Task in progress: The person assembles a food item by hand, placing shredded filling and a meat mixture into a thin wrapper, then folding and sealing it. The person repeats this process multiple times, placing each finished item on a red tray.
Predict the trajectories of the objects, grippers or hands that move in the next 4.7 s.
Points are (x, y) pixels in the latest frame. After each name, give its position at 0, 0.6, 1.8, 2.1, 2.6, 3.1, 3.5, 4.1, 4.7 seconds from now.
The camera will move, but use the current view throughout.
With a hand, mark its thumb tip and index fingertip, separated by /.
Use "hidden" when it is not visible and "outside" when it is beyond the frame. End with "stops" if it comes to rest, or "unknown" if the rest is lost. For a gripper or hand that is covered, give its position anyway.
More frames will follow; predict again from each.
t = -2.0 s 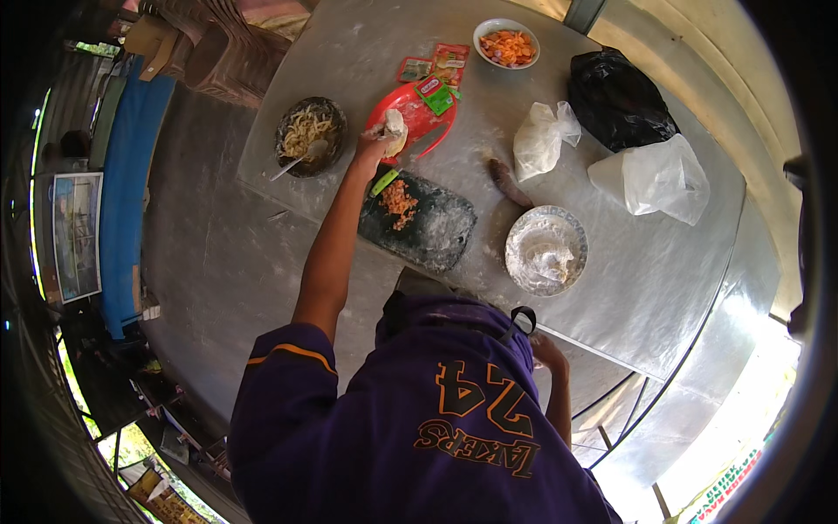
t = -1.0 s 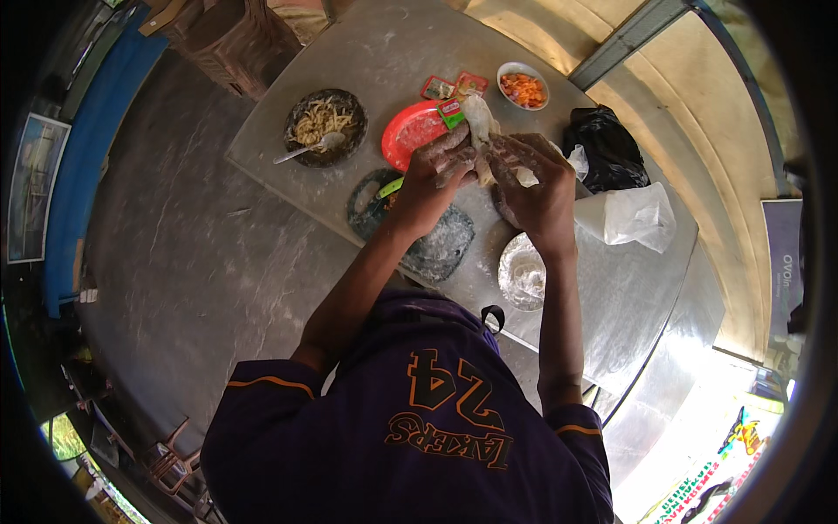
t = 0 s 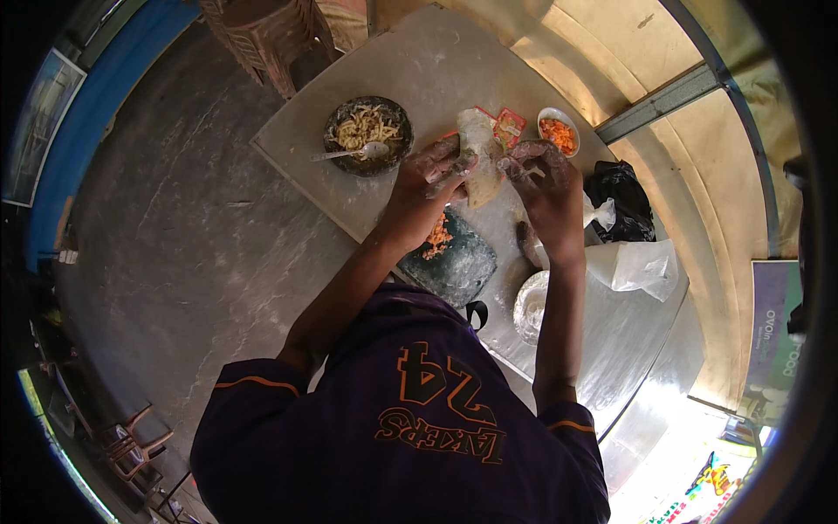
flat dough wrapper: (478, 155) (475, 150) (438, 207) (419, 221) (420, 249) (455, 313) (456, 334) (445, 343) (425, 322)
left hand: (472, 163)/(476, 143) (478, 177)/(476, 152) (447, 224)/(446, 202) (423, 233)/(424, 213) (422, 262)/(422, 248) (457, 316)/(458, 305) (460, 336)/(457, 322) (447, 344)/(444, 327) (400, 314)/(417, 306)
right hand: (500, 167)/(512, 151) (495, 170)/(498, 158) (466, 199)/(460, 198) (437, 212)/(430, 213) (438, 242)/(430, 247) (468, 296)/(463, 309) (468, 317)/(459, 321) (454, 325)/(447, 319) (430, 343)/(436, 321)

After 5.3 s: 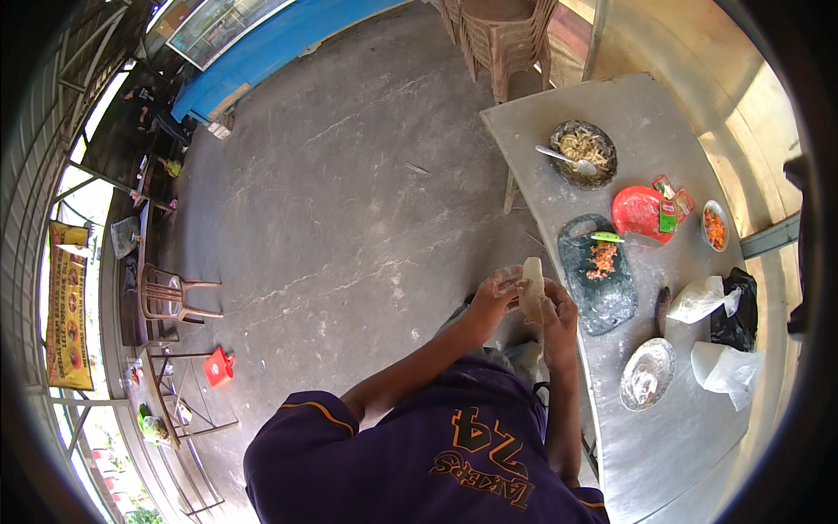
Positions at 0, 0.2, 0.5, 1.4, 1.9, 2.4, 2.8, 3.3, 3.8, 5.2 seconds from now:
flat dough wrapper: (532, 290) (519, 285) (514, 285) (584, 238) hidden hidden hidden hidden (619, 254) hidden
left hand: (522, 283)/(526, 271) (512, 279)/(517, 269) (507, 275)/(514, 270) (576, 207)/(597, 228) (601, 204)/(628, 234) (599, 216)/(621, 228) (606, 236)/(626, 243) (618, 240)/(638, 246) (616, 229)/(635, 250) (658, 225)/(670, 242)
right hand: (540, 294)/(537, 282) (532, 288)/(525, 278) (528, 283)/(518, 276) (595, 247)/(589, 238) (588, 243)/(609, 220) (592, 239)/(609, 216) (593, 251)/(608, 223) (611, 251)/(620, 224) (632, 248)/(644, 235) (644, 224)/(666, 227)

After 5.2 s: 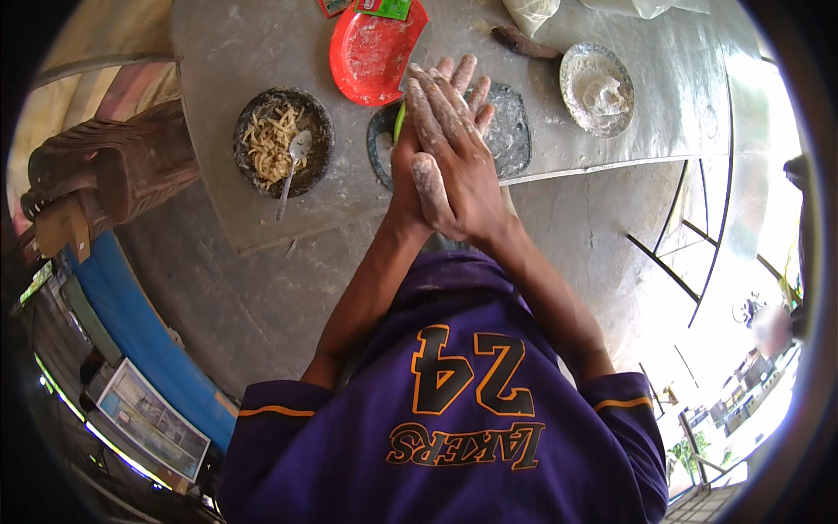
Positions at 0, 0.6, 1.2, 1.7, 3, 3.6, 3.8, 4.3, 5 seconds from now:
flat dough wrapper: hidden hidden (493, 102) (513, 134) (356, 159) (319, 166) (322, 163) (367, 134) (497, 92)
left hand: (414, 100)/(444, 58) (483, 33)/outside (447, 66)/(464, 47) (501, 108)/(488, 93) (375, 174)/(361, 117) (341, 179)/(324, 124) (337, 171)/(327, 118) (338, 129)/(365, 92) (461, 74)/(488, 67)
right hand: (413, 160)/(420, 82) (513, 104)/(489, 44) (553, 69)/(508, 70) (537, 90)/(488, 108) (411, 185)/(409, 167) (405, 173)/(411, 160) (470, 150)/(476, 147) (581, 96)/(575, 103) (537, 61)/(486, 71)

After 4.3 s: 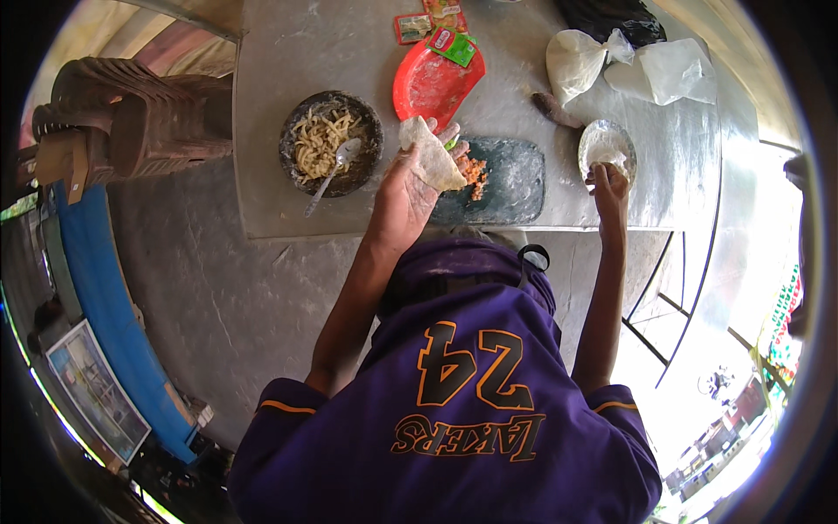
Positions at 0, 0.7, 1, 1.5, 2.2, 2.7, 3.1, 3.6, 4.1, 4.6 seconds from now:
flat dough wrapper: (429, 155) (531, 148) (541, 145) (528, 139) (473, 128) (411, 150) (407, 157) (404, 158) (403, 150) (402, 170)
left hand: (411, 142)/(434, 119) (509, 125)/(527, 125) (537, 137)/(524, 125) (517, 132)/(509, 125) (476, 141)/(465, 122) (412, 152)/(407, 134) (409, 150)/(407, 141) (389, 148)/(394, 141) (352, 133)/(389, 121) (371, 139)/(411, 136)
right hand: (595, 163)/(587, 169) (567, 129)/(523, 128) (571, 122)/(526, 125) (550, 117)/(520, 116) (492, 150)/(495, 132) (426, 150)/(426, 142) (427, 155)/(422, 149) (426, 158)/(422, 150) (422, 168)/(419, 152) (496, 184)/(493, 176)

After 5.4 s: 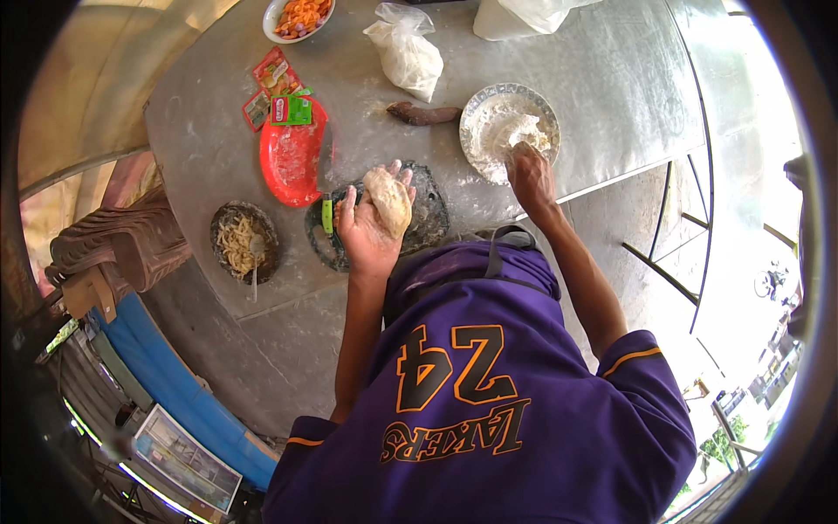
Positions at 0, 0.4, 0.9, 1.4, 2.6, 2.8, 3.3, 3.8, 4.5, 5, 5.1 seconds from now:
flat dough wrapper: (388, 202) (407, 184) (421, 171) (379, 226) (342, 252) (318, 262) (274, 275) (245, 299) (253, 292) (256, 270) (254, 268)
metal spoon: (255, 265) (255, 265) (255, 265) (255, 265) (255, 265) (255, 265) (255, 265) (255, 265) (269, 242) stops
left hand: (346, 188)/(382, 166) (367, 170)/(399, 146) (408, 164)/(410, 128) (362, 215)/(367, 190) (322, 246)/(331, 222) (298, 259)/(306, 235) (253, 275)/(261, 250) (230, 303)/(230, 282) (238, 296)/(238, 277) (239, 274)/(242, 252) (236, 272)/(240, 250)
right hand: (514, 164)/(515, 161) (517, 154)/(512, 148) (468, 154)/(461, 143) (464, 154)/(459, 137) (549, 127)/(549, 120) (550, 135)/(548, 121) (541, 131)/(547, 114) (277, 252)/(297, 265) (297, 224)/(311, 226) (303, 209)/(308, 208) (308, 212)/(314, 211)

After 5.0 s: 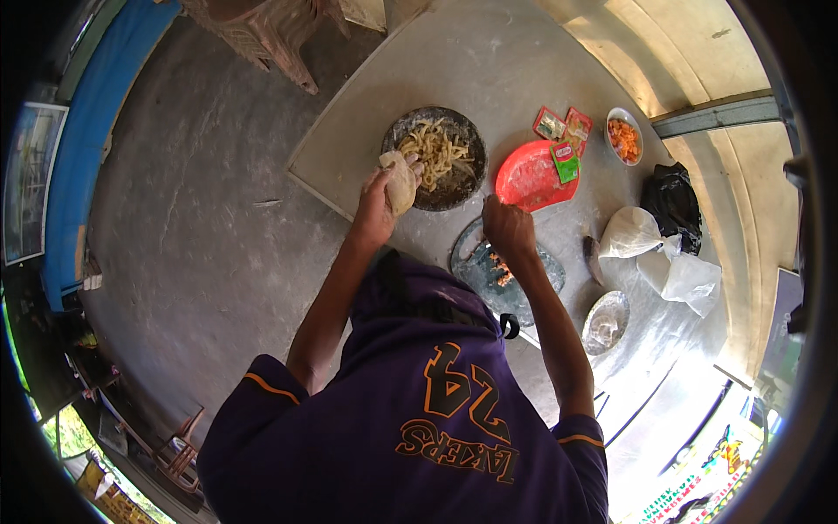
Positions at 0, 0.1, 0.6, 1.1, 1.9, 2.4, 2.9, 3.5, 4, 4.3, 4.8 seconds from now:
flat dough wrapper: (398, 182) (399, 179) (409, 177) (429, 160) (429, 162) (420, 164) (404, 174) (404, 176) (409, 178) (400, 184) (412, 177)
metal spoon: (474, 187) (469, 191) (478, 171) (463, 186) (460, 189) (453, 194) (484, 186) (463, 189) (468, 182) stops
left hand: (389, 165)/(402, 153) (389, 160)/(404, 150) (394, 157)/(411, 148) (415, 141)/(437, 134) (422, 146)/(434, 137) (426, 161)/(437, 136) (409, 167)/(413, 156) (390, 150)/(413, 150) (391, 155)/(414, 154) (384, 159)/(412, 158) (390, 157)/(417, 152)
right hand: (491, 209)/(494, 213) (487, 214)/(490, 219) (499, 198)/(500, 191) (485, 211)/(470, 231) (482, 213)/(472, 227) (478, 220)/(469, 236) (492, 203)/(495, 215) (469, 208)/(475, 217) (484, 201)/(487, 207) (491, 198)/(493, 203) (491, 197)/(493, 199)

